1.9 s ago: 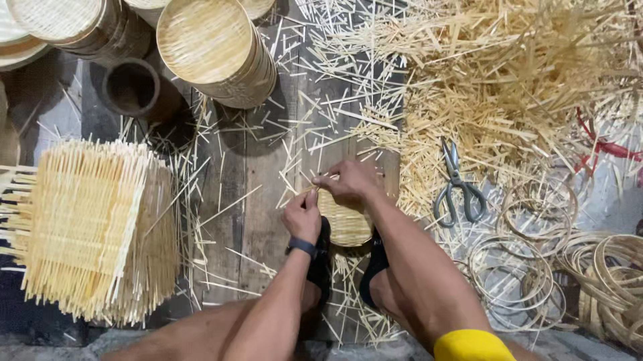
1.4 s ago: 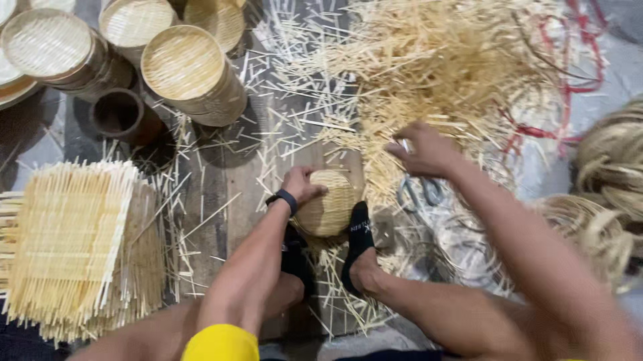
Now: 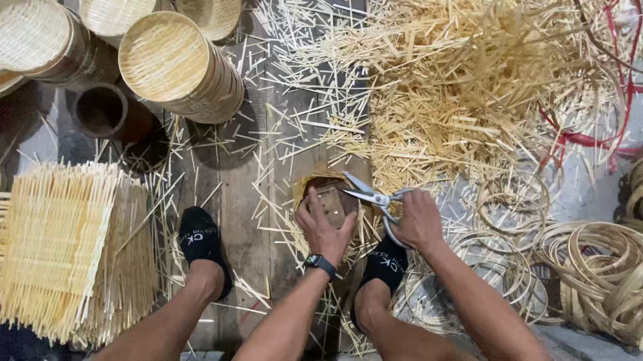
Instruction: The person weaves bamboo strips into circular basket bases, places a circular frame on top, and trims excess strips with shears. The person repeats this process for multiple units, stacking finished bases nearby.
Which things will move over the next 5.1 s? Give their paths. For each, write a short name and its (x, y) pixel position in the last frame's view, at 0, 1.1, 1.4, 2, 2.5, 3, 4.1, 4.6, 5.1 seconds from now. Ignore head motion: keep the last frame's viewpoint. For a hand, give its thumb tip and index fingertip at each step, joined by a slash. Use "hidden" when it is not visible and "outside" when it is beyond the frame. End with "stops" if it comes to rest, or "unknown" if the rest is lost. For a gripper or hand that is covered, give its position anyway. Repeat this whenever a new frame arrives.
metal shears: (382, 201) (398, 196) (387, 196) (395, 191) (389, 189) (380, 194) (386, 198) (410, 177) (451, 178)
round woven bamboo basket base: (325, 206) (337, 208) (348, 210) (354, 200) (356, 201) (349, 208) (333, 212) (339, 209) (348, 219)
round wooden mold with block handle: (330, 205) (340, 209) (349, 212) (355, 203) (357, 202) (351, 211) (333, 213) (340, 210) (349, 223)
left hand: (353, 215)/(310, 185) (334, 233)/(357, 191) (346, 225)/(372, 196) (355, 231)/(376, 215) (369, 225)/(351, 179) (350, 233)/(359, 190) (339, 245)/(355, 216) (351, 241)/(356, 203) (341, 193)/(334, 187)
right hand: (384, 218)/(407, 203) (406, 210)/(422, 201) (407, 203)/(412, 195) (407, 208)/(425, 197) (401, 203)/(414, 192) (397, 210)/(408, 195) (403, 204)/(415, 204) (411, 191)/(422, 182) (378, 216)/(384, 206)

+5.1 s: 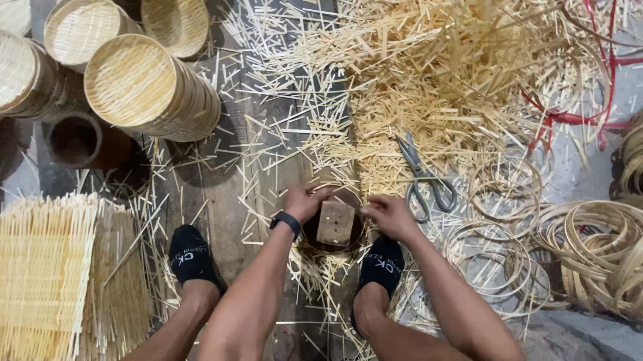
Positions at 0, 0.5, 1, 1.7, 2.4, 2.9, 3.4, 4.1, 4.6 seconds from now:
round woven bamboo basket base: (334, 219) (334, 216) (331, 208) (331, 193) (335, 181) (340, 178) (305, 198) (308, 178) (139, 50)
round wooden mold with block handle: (335, 222) (335, 220) (336, 207) (338, 193) (362, 192) (356, 194) (377, 209) (369, 223) (368, 223)
left hand: (323, 192)/(317, 187) (327, 186)/(321, 181) (310, 204)/(302, 206) (326, 209)/(334, 202) (334, 204)/(323, 183) (333, 169)/(328, 168) (268, 197)/(276, 197) (282, 211)/(294, 199) (149, 98)/(154, 98)
right hand: (363, 212)/(368, 201) (359, 200)/(363, 200) (369, 201)/(371, 205) (364, 207)/(367, 210) (364, 193)/(372, 185) (345, 201)/(369, 190) (400, 215)/(388, 213) (388, 227)/(373, 219) (387, 227)/(371, 222)

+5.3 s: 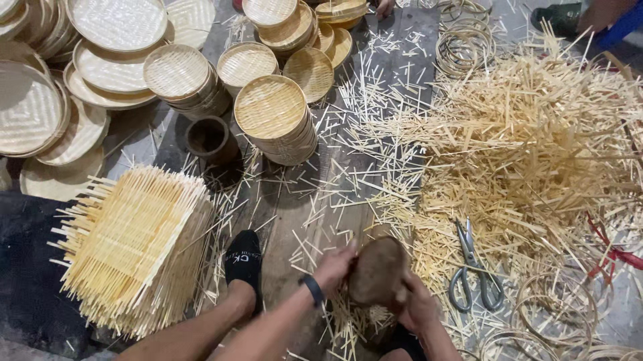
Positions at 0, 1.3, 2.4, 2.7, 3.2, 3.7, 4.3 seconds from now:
woven bamboo mat: (129, 241) (351, 257) (362, 251) (367, 243) (376, 251) stops
thin bamboo ring frame: hidden hidden hidden (578, 297) (593, 302) outside outside
left hand: (354, 243)/(356, 248) (357, 295)/(367, 284) (331, 248)/(325, 240) (336, 242)/(305, 215) (323, 219)/(294, 194) (477, 228)/(484, 290) (405, 245)/(412, 287)
right hand: (404, 271)/(385, 274) (415, 262)/(406, 258) (414, 263)/(425, 260) (561, 294)/(578, 293) (628, 302)/(630, 299) (497, 317)/(501, 308) (411, 301)/(418, 281)

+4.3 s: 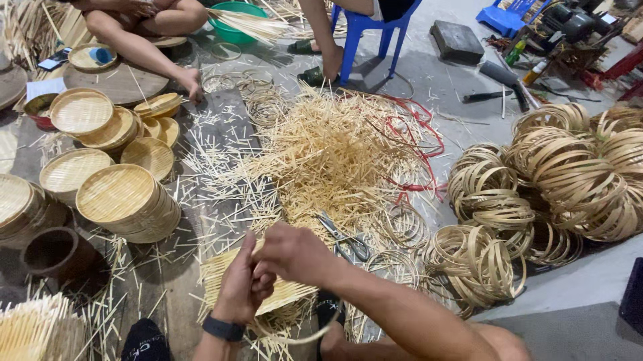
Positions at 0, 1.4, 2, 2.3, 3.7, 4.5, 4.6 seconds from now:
woven bamboo mat: (251, 281) (251, 281) (251, 281) (251, 281) (259, 262) stops
thin bamboo ring frame: (293, 304) (256, 257) (256, 274) (258, 276) (264, 273) (264, 272) (259, 269)
left hand: (243, 235)/(261, 260) (215, 249)/(218, 249) (226, 278)/(222, 278) (228, 280)/(223, 279) (251, 246)/(249, 244) stops
right hand: (260, 266)/(260, 252) (287, 240)/(286, 240) (282, 259)/(285, 255) (283, 261)/(287, 256) (255, 309)/(248, 269) (262, 305)/(253, 274) (256, 278)/(252, 256)

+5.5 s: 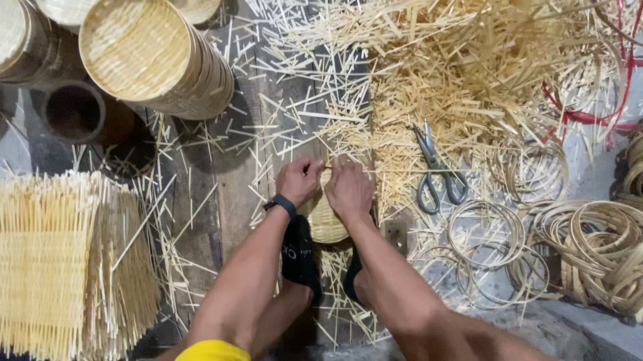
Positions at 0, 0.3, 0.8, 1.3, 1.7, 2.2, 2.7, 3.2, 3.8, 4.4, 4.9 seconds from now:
metal shears: (435, 167) (435, 167) (435, 167) (435, 167) (435, 167) (435, 167) (435, 167) (419, 169) (426, 193) (384, 201) (386, 196)
round wooden mold with block handle: hidden hidden hidden hidden hidden hidden (357, 162) (324, 219) (346, 207) (351, 209) (351, 211)
woven bamboo mat: (328, 206) (331, 202) (342, 200) (329, 197) (338, 192) (335, 194) (368, 178) (319, 221) (345, 205) stops
thin bamboo ring frame: (328, 205) (331, 201) (343, 201) (330, 197) (339, 192) (336, 194) hidden hidden hidden hidden hidden
left hand: (320, 160)/(313, 171) (324, 159)/(314, 168) (308, 170)/(300, 174) (303, 157)/(299, 166) (311, 153)/(307, 157) (328, 146)/(318, 154) (352, 201)/(354, 189) (347, 223)/(303, 188) (356, 221)/(358, 181) (361, 233)/(358, 193) (370, 233)/(360, 195)
right hand: (335, 162)/(343, 173) (340, 153)/(342, 172) (317, 165)/(331, 161) (318, 166)/(337, 176) (341, 160)/(347, 162) (351, 156)/(352, 170) (587, 162)/(600, 160) (423, 211)/(436, 196) (439, 223)/(443, 208) (407, 223)/(422, 210) (406, 211)/(416, 200)

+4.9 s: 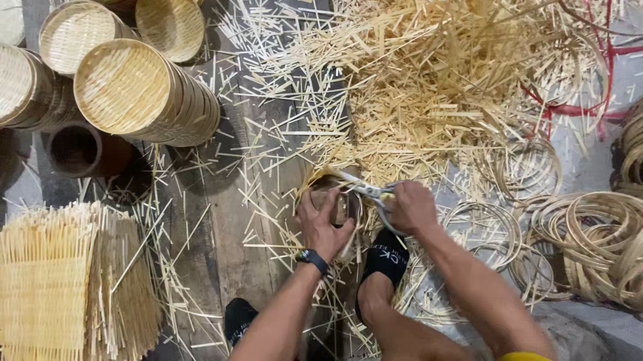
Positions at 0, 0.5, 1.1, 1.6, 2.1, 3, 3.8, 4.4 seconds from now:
metal shears: (377, 194) (374, 193) (376, 193) (369, 192) (361, 190) (368, 197) (371, 192) (364, 190)
round wooden mold with block handle: (331, 205) (325, 211) (321, 206) (326, 213) (327, 210) stops
woven bamboo mat: (330, 201) (325, 208) stops
left hand: (350, 223)/(337, 189) (346, 238)/(340, 196) (349, 228)/(336, 189) (333, 237)/(331, 188) (345, 233)/(343, 199) (348, 226)/(308, 194) (343, 227)/(316, 187) (341, 227)/(326, 186)

